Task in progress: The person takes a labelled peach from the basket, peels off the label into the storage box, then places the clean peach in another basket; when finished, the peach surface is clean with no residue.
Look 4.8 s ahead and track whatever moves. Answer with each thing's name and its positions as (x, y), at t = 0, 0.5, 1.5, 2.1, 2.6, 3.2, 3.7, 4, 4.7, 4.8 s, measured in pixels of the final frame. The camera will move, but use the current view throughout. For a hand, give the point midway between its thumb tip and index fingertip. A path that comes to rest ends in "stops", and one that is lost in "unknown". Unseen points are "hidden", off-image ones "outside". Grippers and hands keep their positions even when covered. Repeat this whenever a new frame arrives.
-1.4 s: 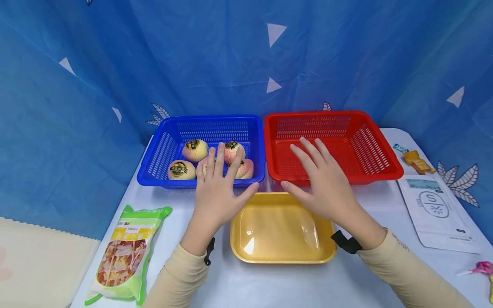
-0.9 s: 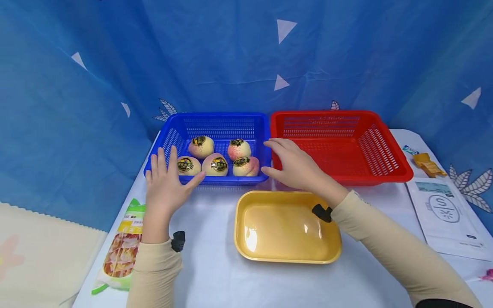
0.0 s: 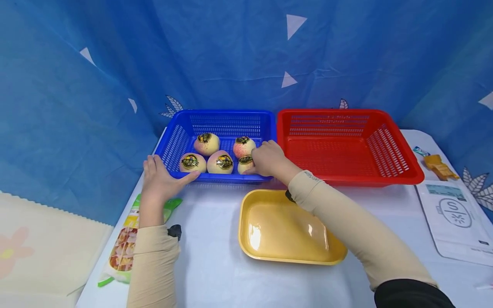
pink and yellow peach: (247, 165) (245, 160) (259, 154) (284, 160) (299, 167) (303, 175) (302, 177) (304, 179) (306, 186) (307, 188)
black and gold fruit label: (246, 159) (243, 156) (257, 152) (282, 156) (298, 165) (299, 175) (298, 177) (299, 179) (300, 187) (301, 188)
right hand: (250, 171) (244, 162) (255, 154) (280, 160) (296, 167) (297, 175) (296, 177) (297, 179) (299, 187) (299, 189)

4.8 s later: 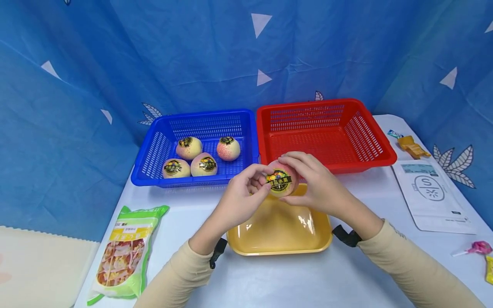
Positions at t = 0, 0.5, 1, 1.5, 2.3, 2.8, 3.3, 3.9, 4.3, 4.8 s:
pink and yellow peach: (282, 179) (286, 183) (307, 176) (318, 173) (320, 172) (325, 166) (334, 139) (329, 129) stops
black and gold fruit label: (280, 181) (280, 188) (280, 205) (287, 223) (296, 223) stops
left hand: (272, 181) (272, 188) (275, 207) (284, 225) (288, 224) (280, 187) (270, 159) (269, 159) unknown
right hand: (280, 182) (285, 187) (308, 180) (320, 177) (322, 175) (327, 167) (337, 138) (331, 125) (331, 127) (335, 126)

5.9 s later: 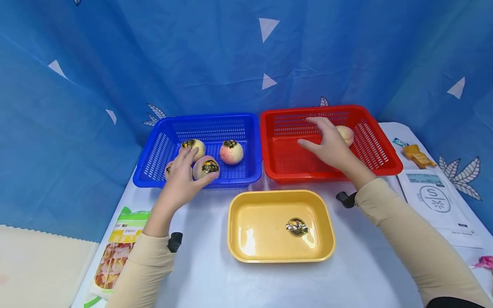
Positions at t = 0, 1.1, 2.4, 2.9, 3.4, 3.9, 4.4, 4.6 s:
pink and yellow peach: (206, 169) (206, 169) (204, 168) (201, 163) (205, 156) (218, 151) (235, 154) (241, 156)
black and gold fruit label: (210, 167) (210, 167) (209, 164) (204, 161) (206, 155) (219, 151) (237, 155) (242, 157)
left hand: (204, 160) (157, 169) unknown
right hand: (303, 129) (211, 162) (202, 167) (198, 163) (201, 156) (213, 150) (230, 153) (235, 156)

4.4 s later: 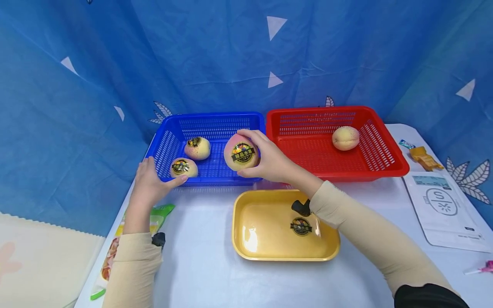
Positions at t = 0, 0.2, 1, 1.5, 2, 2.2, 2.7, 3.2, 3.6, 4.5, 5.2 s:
pink and yellow peach: (241, 152) (246, 154) (252, 162) (253, 164) (254, 165) (255, 164) (257, 164) (263, 163) (266, 161) (306, 156) (318, 160)
black and gold fruit label: (243, 153) (248, 155) (252, 164) (252, 166) (254, 167) (254, 168) (256, 168) (263, 169) (270, 170) (292, 231) (297, 228)
left hand: (165, 165) (174, 162) (244, 164) (242, 166) (246, 168) (247, 169) (248, 169) (256, 169) (262, 172) (291, 234) (291, 230)
right hand: (236, 151) (240, 154) (246, 161) (246, 163) (247, 164) (248, 164) (250, 165) (254, 164) (260, 164) (303, 157) (315, 160)

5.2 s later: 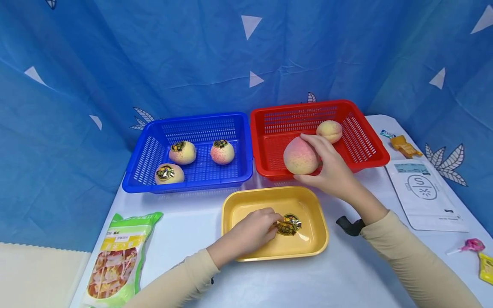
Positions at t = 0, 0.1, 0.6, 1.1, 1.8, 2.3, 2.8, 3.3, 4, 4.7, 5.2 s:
pink and yellow peach: (301, 156) (302, 156) (316, 150) (340, 139) (339, 148) (337, 153) stops
left hand: (280, 228) (280, 228) (270, 192) (260, 162) unknown
right hand: (299, 156) (300, 156) (316, 150) (341, 137) (342, 146) (339, 152) (339, 147) (320, 136) (238, 147) (219, 140) (212, 150)

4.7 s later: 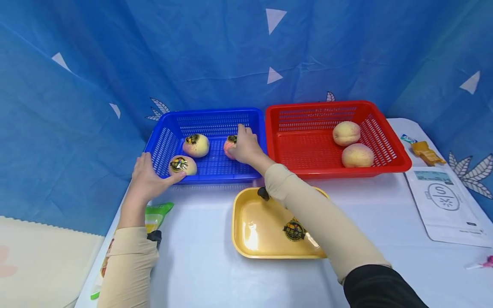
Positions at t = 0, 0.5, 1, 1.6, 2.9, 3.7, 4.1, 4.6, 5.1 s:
pink and yellow peach: (232, 147) (229, 150) (226, 152) (222, 144) (241, 165) (246, 167) (249, 167) (256, 165) (282, 161)
black and gold fruit label: (233, 139) (228, 145) (224, 148) (219, 142) (234, 165) (241, 170) (243, 171) (251, 177) (282, 224)
right hand: (233, 136) (225, 145) (223, 149) (219, 142) (233, 166) (239, 170) (242, 170) (252, 167) (277, 161)

